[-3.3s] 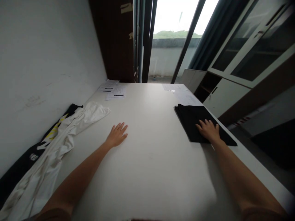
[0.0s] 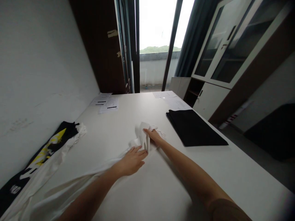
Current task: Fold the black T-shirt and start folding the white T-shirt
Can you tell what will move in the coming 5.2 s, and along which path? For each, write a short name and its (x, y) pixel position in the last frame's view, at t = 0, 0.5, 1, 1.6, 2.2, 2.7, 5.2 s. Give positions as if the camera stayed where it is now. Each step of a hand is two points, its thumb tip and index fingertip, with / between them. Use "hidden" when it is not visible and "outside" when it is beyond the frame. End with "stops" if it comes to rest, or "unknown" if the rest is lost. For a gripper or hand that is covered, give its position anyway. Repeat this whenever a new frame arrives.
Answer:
white T-shirt: (113, 165) (124, 163) (124, 156) (114, 157) (115, 154) (120, 150) (118, 161)
left hand: (144, 162)/(150, 156) (134, 138)/(129, 130) (114, 128)/(116, 127) (119, 142)/(121, 137) (110, 139)/(111, 138) (112, 140)/(117, 137) (111, 181)/(110, 186)

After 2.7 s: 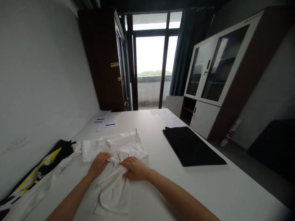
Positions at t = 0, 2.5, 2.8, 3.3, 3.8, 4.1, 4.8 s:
white T-shirt: (115, 170) (115, 182) (120, 183) (120, 189) (126, 183) (127, 180) (124, 180)
left hand: (108, 160)/(113, 156) (103, 210)/(102, 217) (112, 167)/(113, 161) (115, 159)/(113, 151) (113, 154)/(112, 147) (112, 152)/(111, 145) outside
right hand: (124, 178)/(119, 165) (136, 158)/(135, 157) (128, 162)/(127, 160) (121, 155)/(123, 151) (153, 136)/(153, 138) (149, 145)/(148, 143) (156, 167)/(162, 176)

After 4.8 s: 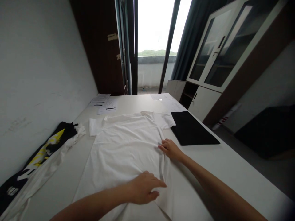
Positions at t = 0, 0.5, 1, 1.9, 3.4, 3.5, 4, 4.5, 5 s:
white T-shirt: (129, 157) (134, 152) (132, 151) (134, 145) (135, 146) (135, 146) (135, 148) (135, 148) (137, 151)
left hand: (160, 199)/(166, 190) (149, 158)/(155, 155) (112, 117)/(115, 117) unknown
right hand: (158, 146)/(164, 153) (166, 137)/(169, 140) (148, 115)/(147, 114) (153, 109)/(154, 109) (168, 120)/(170, 118) (169, 119)/(170, 114) (168, 117)/(168, 113) (174, 119)/(172, 115) (170, 117)/(171, 113)

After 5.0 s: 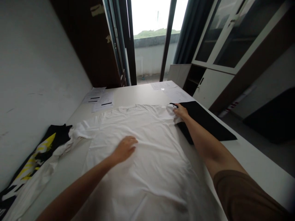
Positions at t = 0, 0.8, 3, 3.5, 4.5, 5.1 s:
white T-shirt: (138, 150) (137, 161) (126, 163) (117, 164) stops
left hand: (134, 148)/(138, 143) outside (171, 220)/(181, 218) outside/(143, 212) outside outside/(134, 203)
right hand: (174, 110)/(176, 105) (173, 111)/(172, 108) (133, 100)/(135, 94) (117, 107)/(121, 102) (129, 117)/(128, 116) (135, 127)/(134, 122)

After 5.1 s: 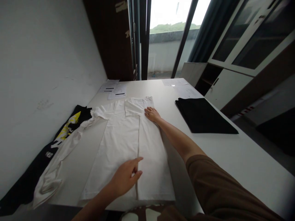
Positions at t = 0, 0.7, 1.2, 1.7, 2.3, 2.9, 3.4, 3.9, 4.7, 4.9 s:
left hand: (141, 174)/(144, 161) (141, 189)/(153, 183) (129, 169)/(134, 157) (100, 163)/(95, 153) (99, 162)/(98, 154) (151, 166)/(155, 152) (157, 175)/(160, 158) (153, 170)/(158, 156) (150, 166)/(155, 155) (150, 165)/(154, 154)
right hand: (146, 113)/(145, 110) (148, 113)/(148, 109) (156, 132)/(155, 128) (166, 172)/(159, 161) (167, 167)/(162, 162) (141, 119)/(141, 114) (135, 116)/(136, 112) (126, 112)/(126, 110) (122, 111)/(124, 108) (124, 109)/(125, 108)

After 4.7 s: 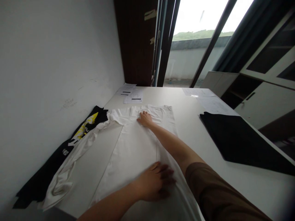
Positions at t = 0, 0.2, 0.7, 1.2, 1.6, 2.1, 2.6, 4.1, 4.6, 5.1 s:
white T-shirt: (143, 152) (143, 151) (144, 151) (142, 150) (144, 154) (147, 151) (159, 154) (164, 160) (159, 154) (160, 155)
left hand: (172, 198)/(177, 182) (171, 196)/(177, 181) (170, 195)/(176, 181) (152, 167)/(157, 160) (118, 124)/(119, 123) (129, 112)/(128, 108) (152, 136)/(156, 134) outside (154, 192)/(159, 179) (153, 198)/(160, 179)
right hand: (138, 118)/(140, 115) (140, 116)/(141, 115) (141, 116)/(141, 114) (135, 120)/(134, 117) (153, 117)/(151, 116) (166, 114)/(163, 115) (167, 115)/(167, 112) (175, 112)/(174, 107) (174, 119)/(173, 114) (172, 114)/(171, 109)

